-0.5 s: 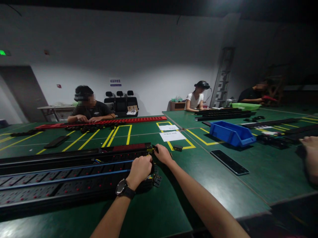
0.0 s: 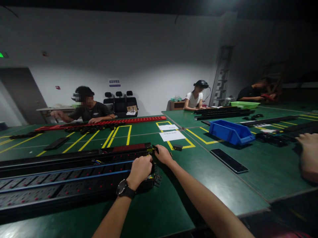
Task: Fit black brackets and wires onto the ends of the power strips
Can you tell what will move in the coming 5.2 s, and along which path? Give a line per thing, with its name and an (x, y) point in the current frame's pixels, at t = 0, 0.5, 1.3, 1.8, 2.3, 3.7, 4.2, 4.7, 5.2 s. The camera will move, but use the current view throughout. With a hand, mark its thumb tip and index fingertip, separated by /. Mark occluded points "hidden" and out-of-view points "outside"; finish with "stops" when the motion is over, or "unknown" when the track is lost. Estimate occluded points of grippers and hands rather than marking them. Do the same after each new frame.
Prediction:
left hand: (148, 162)/(151, 163) (149, 162)/(151, 163) (149, 162)/(151, 163) (149, 153)/(151, 152) (152, 148)/(151, 149) (145, 152)/(145, 153) (147, 153)/(149, 151) stops
right hand: (157, 151)/(155, 149) (157, 152)/(155, 145) (169, 149)/(168, 147) (163, 152)/(160, 153) (157, 149)/(155, 147) (155, 156)/(148, 152) (158, 160)/(148, 152) (177, 144)/(177, 141) (178, 144)/(179, 142)

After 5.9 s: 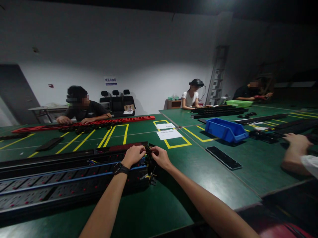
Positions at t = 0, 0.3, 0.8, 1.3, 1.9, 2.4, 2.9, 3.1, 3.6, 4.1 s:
right hand: (152, 154)/(149, 151) (152, 158)/(148, 153) (154, 157)/(145, 151) (154, 159)/(145, 151) (154, 156)/(150, 152) (154, 159)/(149, 154) (155, 159)/(148, 154) (154, 156)/(150, 155) (151, 163)/(150, 161) (150, 164)/(151, 162)

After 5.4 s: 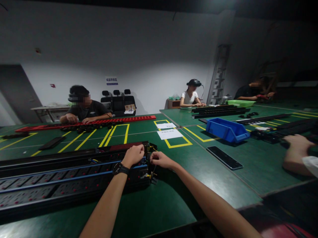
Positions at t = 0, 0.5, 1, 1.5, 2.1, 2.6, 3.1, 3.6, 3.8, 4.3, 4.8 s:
black slotted bracket: (154, 180) (154, 180) (154, 180) (154, 180) (154, 180) (154, 180) (154, 180) (154, 180) (155, 175) (158, 176) (175, 151)
right hand: (152, 163)/(151, 162) (151, 163)/(151, 161) (152, 164)/(151, 162) (152, 163)/(151, 162) (152, 163)/(151, 162) (152, 163)/(151, 162) (152, 162)/(151, 161) (156, 170)/(153, 167) (158, 175)/(156, 172) (161, 173)/(160, 172) (179, 148)/(179, 149)

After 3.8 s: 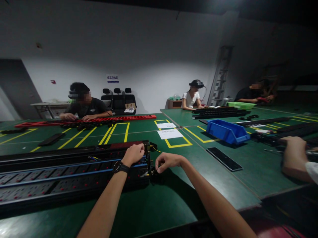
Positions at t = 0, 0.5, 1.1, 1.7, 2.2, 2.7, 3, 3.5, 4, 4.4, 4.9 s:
black slotted bracket: (155, 175) (158, 175) (175, 151) stops
right hand: (158, 174)/(156, 171) (161, 173)/(160, 172) (179, 148)/(179, 149) (158, 177)/(151, 171) (155, 175)/(149, 174) (154, 175)/(148, 173) (153, 176)/(150, 169) (154, 175)/(153, 172) (153, 175)/(153, 171) (152, 174)/(151, 172) (155, 174)/(144, 172)

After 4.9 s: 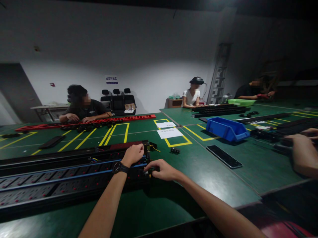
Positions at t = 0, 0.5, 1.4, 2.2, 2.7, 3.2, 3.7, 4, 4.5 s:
black bracket with flat face: (151, 170) (168, 153) (172, 147) stops
right hand: (154, 174)/(144, 172) (170, 154)/(166, 155) (173, 144)/(171, 143) (178, 145)/(178, 147) (176, 146)/(176, 148) (147, 161)/(146, 160) (158, 143)/(157, 145) (170, 146)/(171, 147) (147, 156)/(144, 151)

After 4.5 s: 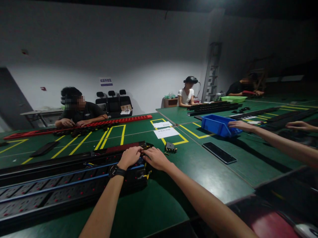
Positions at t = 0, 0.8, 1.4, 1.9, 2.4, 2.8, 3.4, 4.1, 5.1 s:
small black bracket: (143, 153) (163, 145) (173, 142) (173, 143) (174, 145) (173, 143) (172, 143) stops

